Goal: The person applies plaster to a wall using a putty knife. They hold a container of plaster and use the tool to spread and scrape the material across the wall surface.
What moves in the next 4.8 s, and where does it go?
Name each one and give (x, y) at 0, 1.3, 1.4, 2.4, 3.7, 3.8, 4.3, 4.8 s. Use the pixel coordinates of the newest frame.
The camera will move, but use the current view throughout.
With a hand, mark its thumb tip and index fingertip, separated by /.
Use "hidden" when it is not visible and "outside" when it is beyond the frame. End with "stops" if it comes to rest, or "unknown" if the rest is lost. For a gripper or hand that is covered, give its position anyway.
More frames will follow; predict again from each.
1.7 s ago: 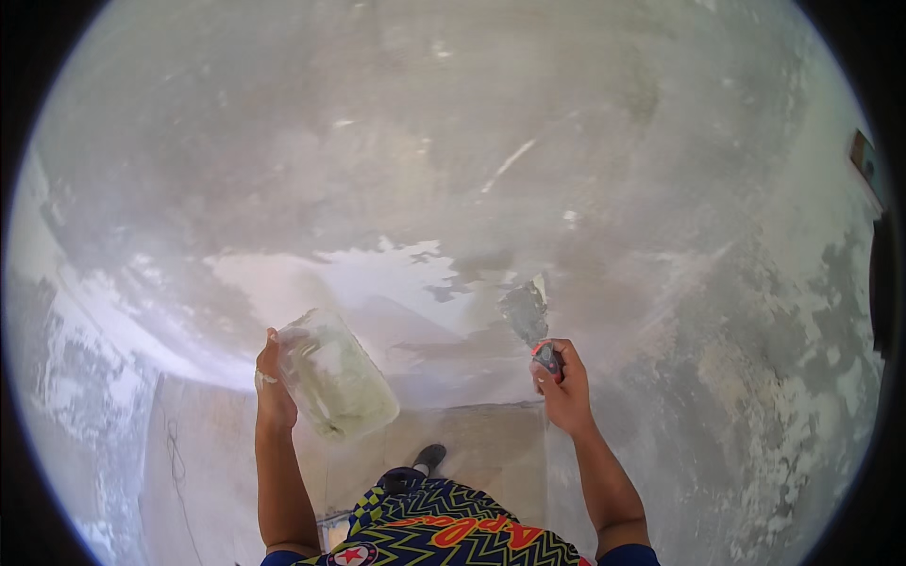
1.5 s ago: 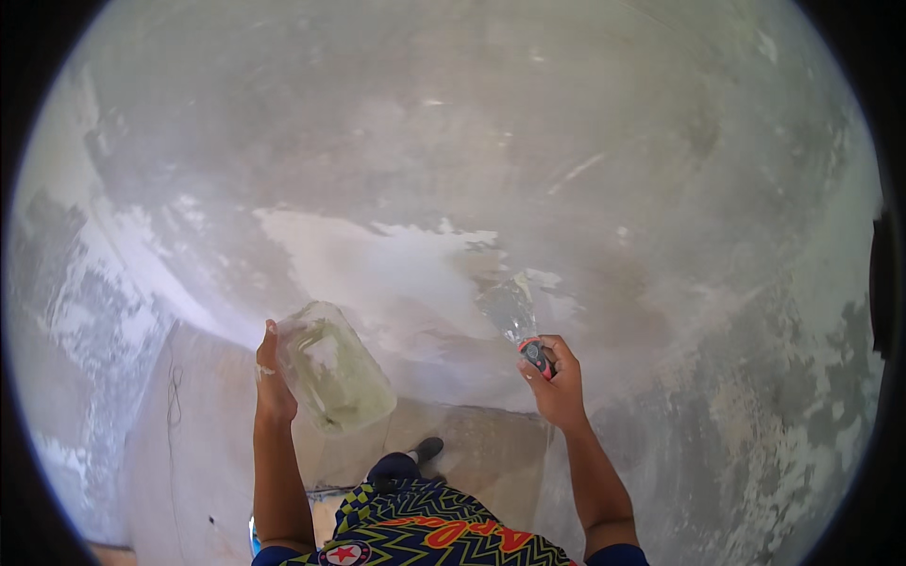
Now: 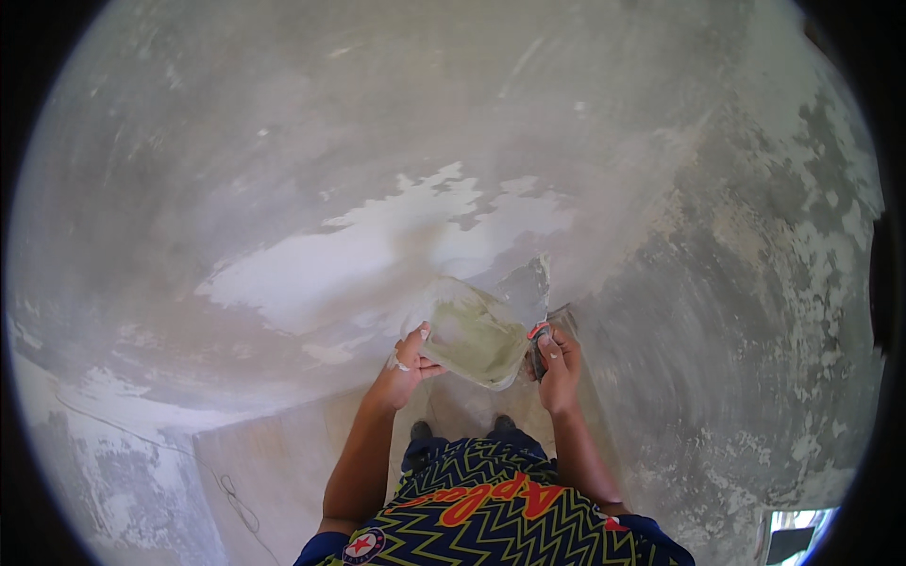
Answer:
clear plastic plaster container: (476, 334) (497, 305) (498, 306) (489, 298) (507, 310) (505, 308) (479, 295) (461, 286)
putty knife with black and red handle: (538, 320) (557, 376) (558, 376) (569, 343) (588, 332) (574, 313) (558, 346) (598, 346)
left hand: (421, 321)/(442, 330) (433, 281)/(459, 276) (435, 279)/(460, 275) (428, 278)/(456, 263) (436, 303)/(463, 283) (437, 302)/(464, 283) (406, 293)/(432, 272) (374, 287)/(403, 259)
right hand: (538, 335)/(541, 354) (565, 390)/(564, 408) (566, 391)/(565, 408) (580, 376)/(592, 356) (570, 348)/(593, 325) (563, 350)/(584, 326) (557, 379)/(564, 356) (592, 361)/(602, 344)

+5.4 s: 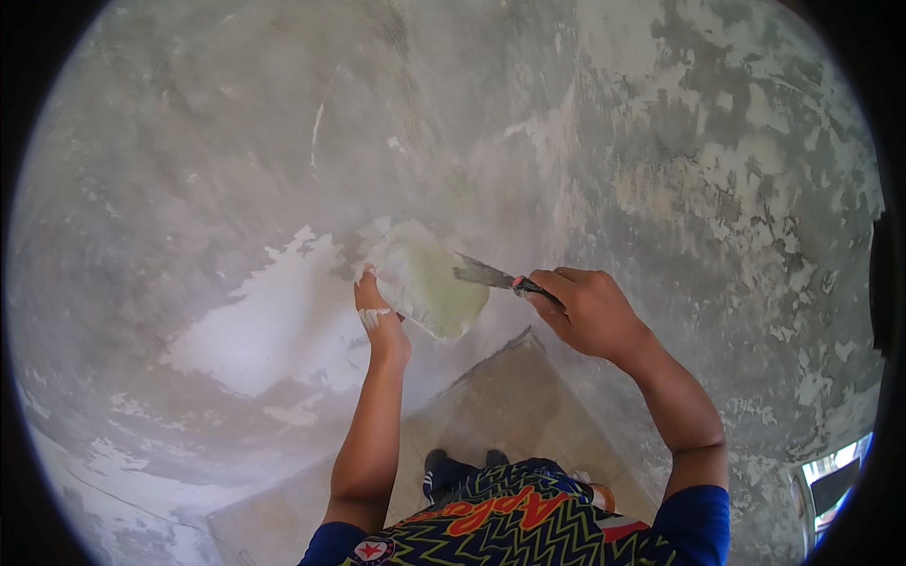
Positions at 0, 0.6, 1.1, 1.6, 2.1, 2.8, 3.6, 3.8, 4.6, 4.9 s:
clear plastic plaster container: (430, 283) (457, 327) (463, 333) (461, 330) (460, 332) (455, 308) (479, 273) (473, 273) (488, 279) (467, 333)
putty knife with black and red handle: (510, 282) (510, 356) (517, 349) (507, 344) (492, 360) (505, 318) (538, 286) (513, 313) (527, 321) (506, 377)
left hand: (367, 268)/(379, 263) (412, 294)/(426, 308) (425, 306)/(420, 324) (418, 308)/(423, 314) (423, 315)/(423, 315) (408, 282)/(416, 291) (421, 242)/(433, 247) (419, 239)/(428, 244) (431, 249)/(440, 248) (422, 311)/(432, 307)
right hand: (536, 299)/(540, 287) (519, 361)/(529, 371) (524, 367)/(519, 366) (527, 373)/(524, 348) (504, 381)/(502, 365) (526, 347)/(522, 323) (557, 317)/(550, 291) (540, 336)/(535, 313) (545, 346)/(548, 332) (533, 389)/(528, 372)

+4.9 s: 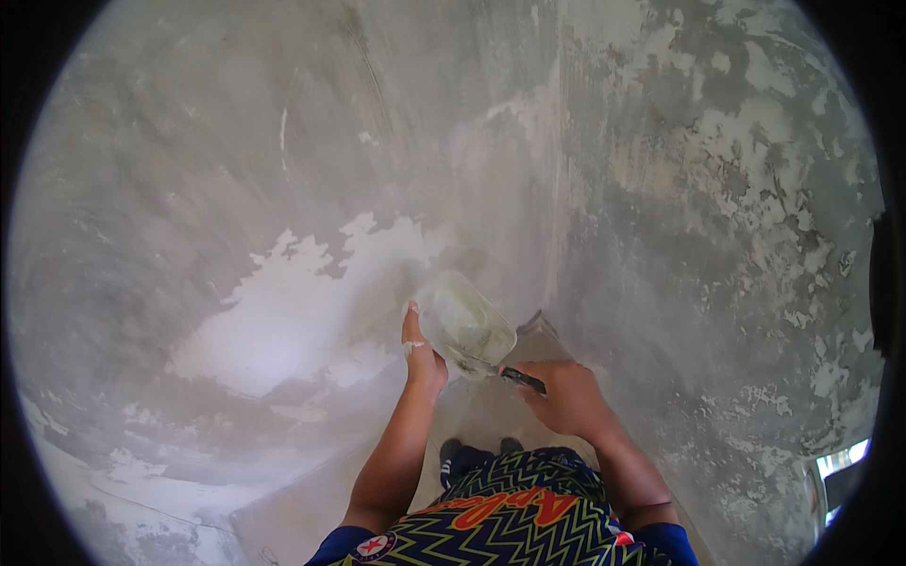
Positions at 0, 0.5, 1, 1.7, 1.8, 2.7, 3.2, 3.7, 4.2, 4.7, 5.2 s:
clear plastic plaster container: (463, 324) (451, 387) (434, 415) (407, 417) (403, 412) (352, 356) (391, 222) (407, 146) (368, 134) (383, 147) (404, 182)
putty knife with black and red handle: (500, 371) (489, 398) (460, 420) (440, 407) (435, 409) (380, 367) (430, 216) (462, 164) (393, 103) (395, 110) (394, 136)
left hand: (414, 304)/(428, 299) (402, 378)/(420, 367) (388, 414)/(398, 405) (368, 423)/(381, 411) (363, 418)/(376, 405) (285, 350)/(315, 338) (304, 170)/(354, 193) (319, 82)/(373, 118) (270, 92)/(332, 119) (289, 98)/(343, 119) (331, 124)/(384, 144)
right hand: (529, 384)/(524, 365) (506, 414)/(505, 400) (480, 426)/(474, 419) (456, 415)/(454, 408) (455, 412)/(450, 403) (404, 364)/(399, 352) (484, 237)/(483, 223) (542, 173)/(542, 168) (478, 120)/(496, 116) (456, 128)/(472, 124) (436, 157)/(438, 138)

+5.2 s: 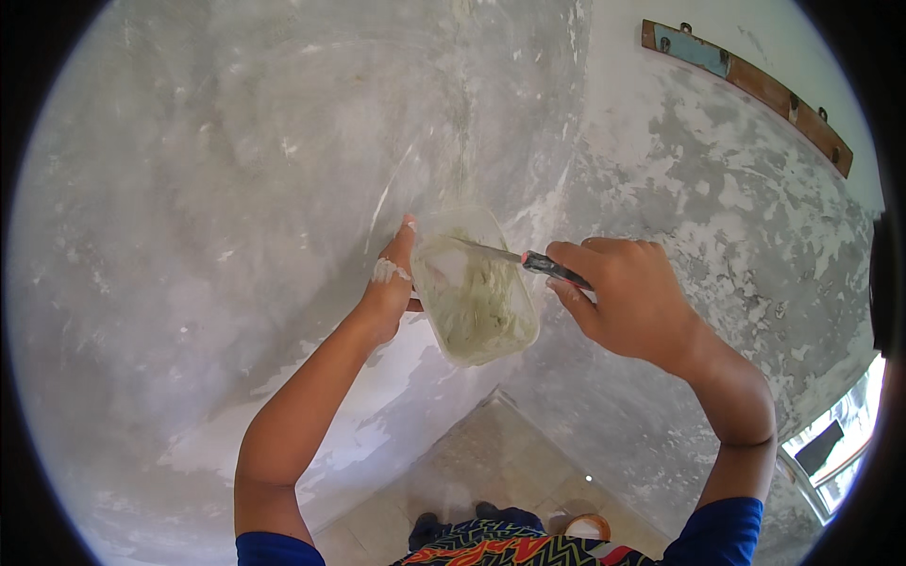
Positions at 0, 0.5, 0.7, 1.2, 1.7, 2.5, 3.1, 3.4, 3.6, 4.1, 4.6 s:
clear plastic plaster container: (473, 286) (508, 281) (528, 287) (532, 277) (531, 288) (509, 292) (353, 444) (297, 477) (254, 461) (270, 455) (40, 206)
putty knife with black and red handle: (524, 259) (565, 301) (569, 263) (591, 287) (582, 277) (573, 278) (370, 399) (273, 436) (228, 377) (228, 351) outside
left hand: (410, 218)/(442, 243) (459, 231)/(462, 239) (487, 240)/(478, 249) (491, 227)/(493, 243) (491, 237)/(491, 253) (456, 255)/(454, 273) (274, 436)/(290, 424) (214, 454)/(237, 442) (151, 391)/(200, 382) (147, 350)/(210, 392) unknown
right hand: (567, 285)/(567, 269) (591, 316)/(584, 298) (594, 281)/(587, 263) (612, 292)/(604, 276) (606, 288)/(599, 268) (595, 287)/(583, 269) (404, 376)/(379, 373) (301, 388)/(278, 398) (269, 298)/(233, 313) (331, 270)/(270, 265) outside

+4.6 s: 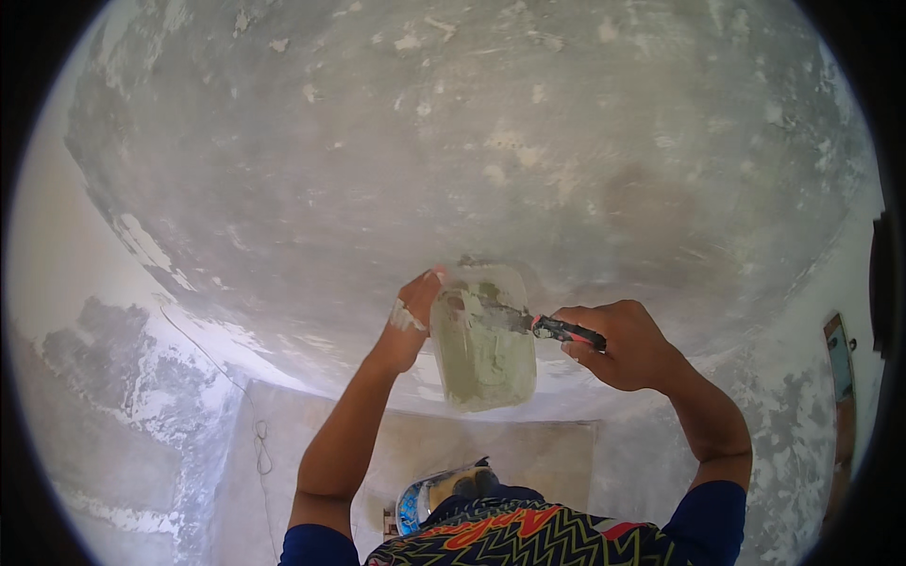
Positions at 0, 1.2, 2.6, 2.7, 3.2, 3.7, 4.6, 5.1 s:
clear plastic plaster container: (483, 338) (476, 227) (492, 237) (490, 239) (499, 248) (493, 240) (484, 244) (480, 244)
putty knife with black and red handle: (537, 325) (686, 139) hidden hidden (771, 98) (706, 88) (784, 141) (729, 159)
left hand: (441, 272)/(462, 285) (461, 88)/(498, 147) (475, 104)/(504, 153) (477, 105)/(506, 154) (477, 106)/(496, 155) (477, 105)/(509, 154) (471, 108)/(499, 151) (466, 105)/(493, 147)
right hand: (572, 349)/(560, 323) (662, 180)/(694, 154) unknown

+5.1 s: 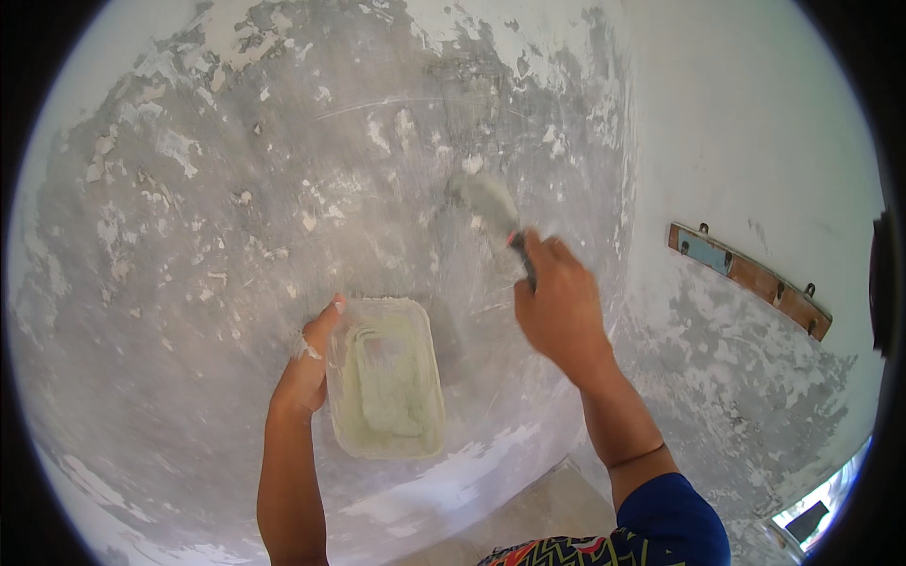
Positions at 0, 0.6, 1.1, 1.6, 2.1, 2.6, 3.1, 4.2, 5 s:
clear plastic plaster container: (385, 376) (389, 374) (392, 370) (386, 370) (401, 373) (386, 404) (366, 481) (324, 497) (387, 355)
putty knife with black and red handle: (508, 231) (494, 242) (485, 213) (515, 163) (542, 236) (497, 258) (475, 458) (403, 516) (541, 232)
left hand: (337, 292)/(359, 308) (339, 292)/(366, 310) (341, 292)/(368, 307) (338, 289)/(365, 306) (342, 299)/(352, 308) (313, 347)/(349, 345) (300, 473)/(317, 455) (280, 500)/(278, 491) (334, 261)/(334, 279)
right hand: (530, 277)/(532, 225) (499, 282)/(514, 248) (481, 261)/(501, 226) (511, 217)/(531, 185) (538, 268)/(546, 234) (497, 305)/(514, 267) (493, 469)/(471, 446) (423, 512)/(412, 522) (553, 262)/(527, 243)

